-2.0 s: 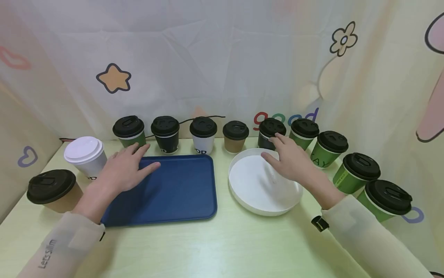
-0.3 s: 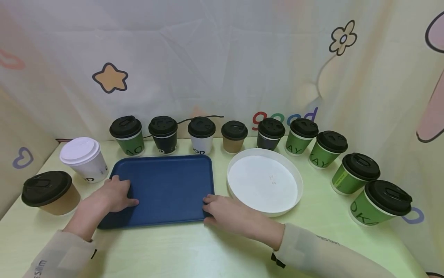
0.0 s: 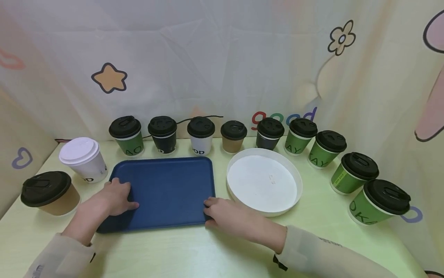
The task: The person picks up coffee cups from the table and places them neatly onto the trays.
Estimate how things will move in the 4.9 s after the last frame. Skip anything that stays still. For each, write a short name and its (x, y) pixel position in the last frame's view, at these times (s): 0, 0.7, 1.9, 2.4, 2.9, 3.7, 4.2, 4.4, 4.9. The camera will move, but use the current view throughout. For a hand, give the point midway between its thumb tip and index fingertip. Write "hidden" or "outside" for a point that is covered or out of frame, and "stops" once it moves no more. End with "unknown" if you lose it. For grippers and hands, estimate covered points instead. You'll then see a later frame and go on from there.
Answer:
brown cup with black lid: (51, 193) (51, 193) (51, 193) (51, 193) (51, 193) (52, 192) (57, 192) (62, 192) (85, 185)

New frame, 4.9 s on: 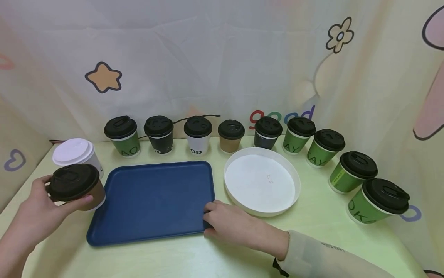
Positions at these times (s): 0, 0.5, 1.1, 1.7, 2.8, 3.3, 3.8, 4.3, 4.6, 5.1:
brown cup with black lid: (79, 188) (109, 181) (118, 174) (118, 171) (115, 164) stops
left hand: (81, 183) (115, 175) (125, 168) (127, 166) (119, 166) (102, 181) (77, 176) (86, 166) (95, 159) (91, 162)

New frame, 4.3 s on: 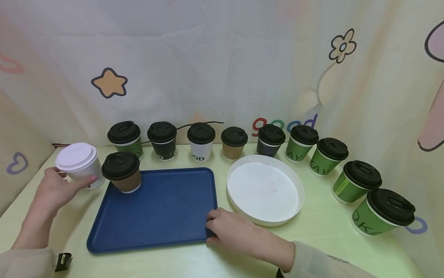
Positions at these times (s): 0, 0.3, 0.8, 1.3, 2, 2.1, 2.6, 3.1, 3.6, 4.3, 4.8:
white cup with white lid: (80, 164) (81, 165) (78, 167) (75, 170) (73, 179) (75, 181) (93, 189) (126, 190) (150, 186) (162, 173) (162, 169)
left hand: (88, 170) (98, 163) (94, 166) (85, 171) (82, 182) (83, 184) (98, 190) (130, 190) (152, 186) (163, 171) (161, 164)

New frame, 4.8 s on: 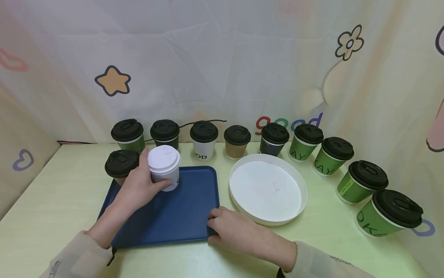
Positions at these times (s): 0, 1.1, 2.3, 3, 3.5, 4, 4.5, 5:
left hand: (164, 162) (172, 165) (168, 164) (132, 142) (116, 132) (123, 132) (130, 131) (134, 131)

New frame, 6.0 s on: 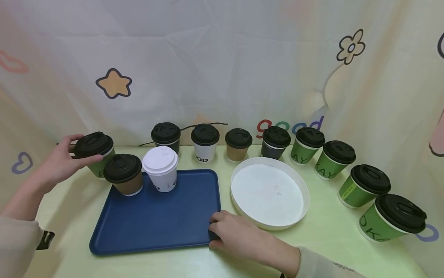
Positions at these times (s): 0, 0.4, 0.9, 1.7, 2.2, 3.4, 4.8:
green cup with black lid: (96, 154) (82, 165) (66, 179) (92, 198) (146, 200) (202, 181) (201, 167)
left hand: (100, 145) (86, 155) (68, 168) (96, 188) (151, 192) (203, 173) (206, 164)

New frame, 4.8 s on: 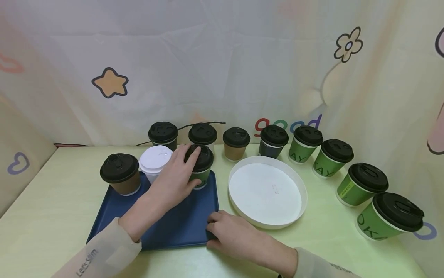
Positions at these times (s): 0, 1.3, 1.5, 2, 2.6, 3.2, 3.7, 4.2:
black cup with black lid: (164, 135) (164, 135) (166, 136) (165, 136) (157, 137) (147, 136) (124, 138) (106, 141)
left hand: (203, 163) (174, 129) (173, 128) (171, 131) (164, 134) (159, 131) (135, 129) (118, 129)

